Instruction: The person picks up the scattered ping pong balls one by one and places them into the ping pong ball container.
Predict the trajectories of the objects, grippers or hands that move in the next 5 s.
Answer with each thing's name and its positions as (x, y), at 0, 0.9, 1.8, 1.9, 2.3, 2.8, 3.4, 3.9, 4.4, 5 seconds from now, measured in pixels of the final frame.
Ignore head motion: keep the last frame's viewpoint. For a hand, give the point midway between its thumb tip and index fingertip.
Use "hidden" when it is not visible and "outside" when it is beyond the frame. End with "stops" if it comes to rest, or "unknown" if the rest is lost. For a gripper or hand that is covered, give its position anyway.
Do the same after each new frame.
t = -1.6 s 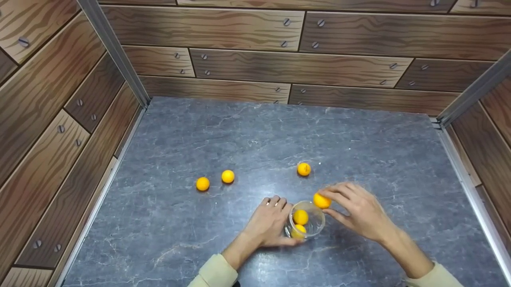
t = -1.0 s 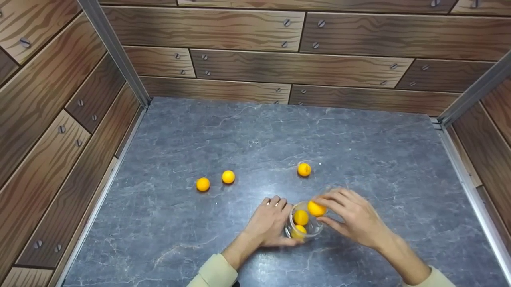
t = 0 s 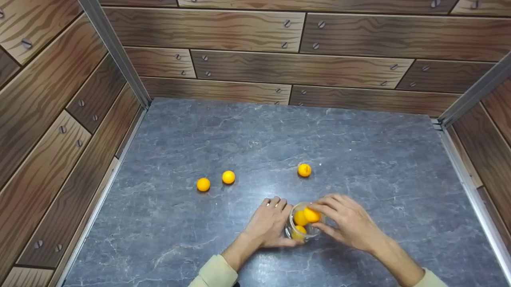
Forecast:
orange ping pong ball: (312, 214) (296, 220) stops
right hand: (315, 218) (316, 219) (321, 209) (320, 207) (320, 200) (324, 194) (324, 187) (321, 184) (321, 179) (317, 176)

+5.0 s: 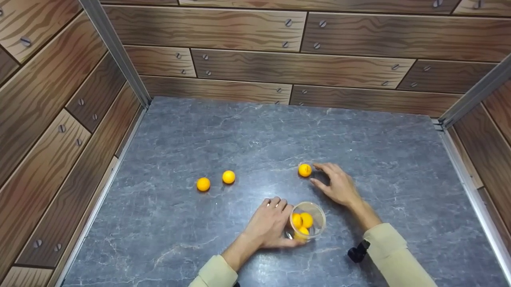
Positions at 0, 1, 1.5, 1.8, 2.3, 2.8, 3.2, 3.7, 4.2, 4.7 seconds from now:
orange ping pong ball with logo: (305, 170) (305, 170) (305, 170) (305, 170) (308, 171) (311, 173) (315, 176) (316, 181) (319, 186) (320, 195)
right hand: (318, 176) (311, 173) (311, 173) (312, 173) (314, 174) (318, 177) (322, 180) (322, 186) (326, 191) (327, 199)

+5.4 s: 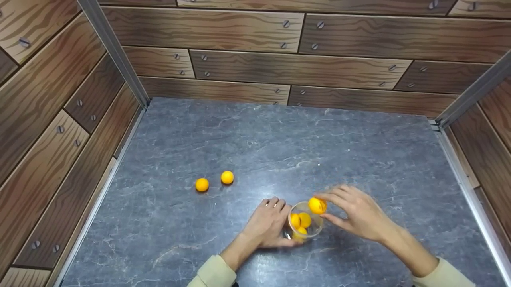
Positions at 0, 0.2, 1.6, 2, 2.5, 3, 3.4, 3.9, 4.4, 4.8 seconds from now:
orange ping pong ball with logo: (317, 205) (317, 208) (309, 226) stops
right hand: (323, 209) (322, 212) (319, 218) (320, 216) (320, 217) (318, 220) (315, 221) stops

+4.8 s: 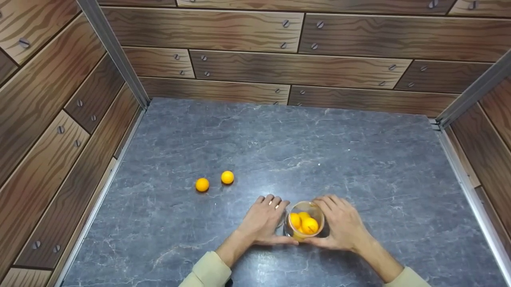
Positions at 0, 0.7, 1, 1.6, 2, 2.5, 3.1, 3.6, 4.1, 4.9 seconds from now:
orange ping pong ball: (228, 177) (228, 177) (228, 177) (228, 177) (228, 177) (228, 177) (228, 177) (231, 179) (238, 181) (254, 188)
left hand: (299, 224) (279, 206) (268, 197) (252, 181) (247, 177) (241, 177) (239, 179) (242, 181) (249, 183) (266, 189)

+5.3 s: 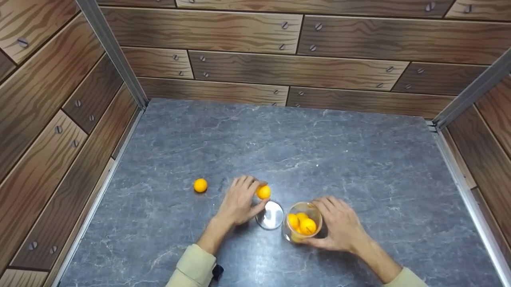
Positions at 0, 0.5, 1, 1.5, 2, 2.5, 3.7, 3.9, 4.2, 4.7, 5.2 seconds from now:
orange ping pong ball: (263, 192) (275, 196) (285, 200) (291, 203) (300, 207) (303, 212) stops
left hand: (274, 194) (285, 198) (295, 203) (301, 205) (309, 209) (314, 212) (309, 212) (306, 211) (300, 208) (284, 203) (265, 195)

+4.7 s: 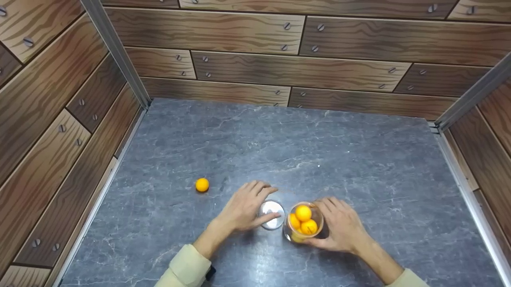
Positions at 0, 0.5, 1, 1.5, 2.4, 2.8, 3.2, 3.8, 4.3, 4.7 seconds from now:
orange ping pong ball: (202, 185) (202, 185) (202, 185) (202, 185) (202, 185) (202, 185) (203, 185) (209, 185) (217, 187) (226, 190)
left hand: (286, 203) (266, 195) (248, 193) (235, 188) (221, 184) (218, 186) (216, 186) (221, 187) (230, 189) (239, 192)

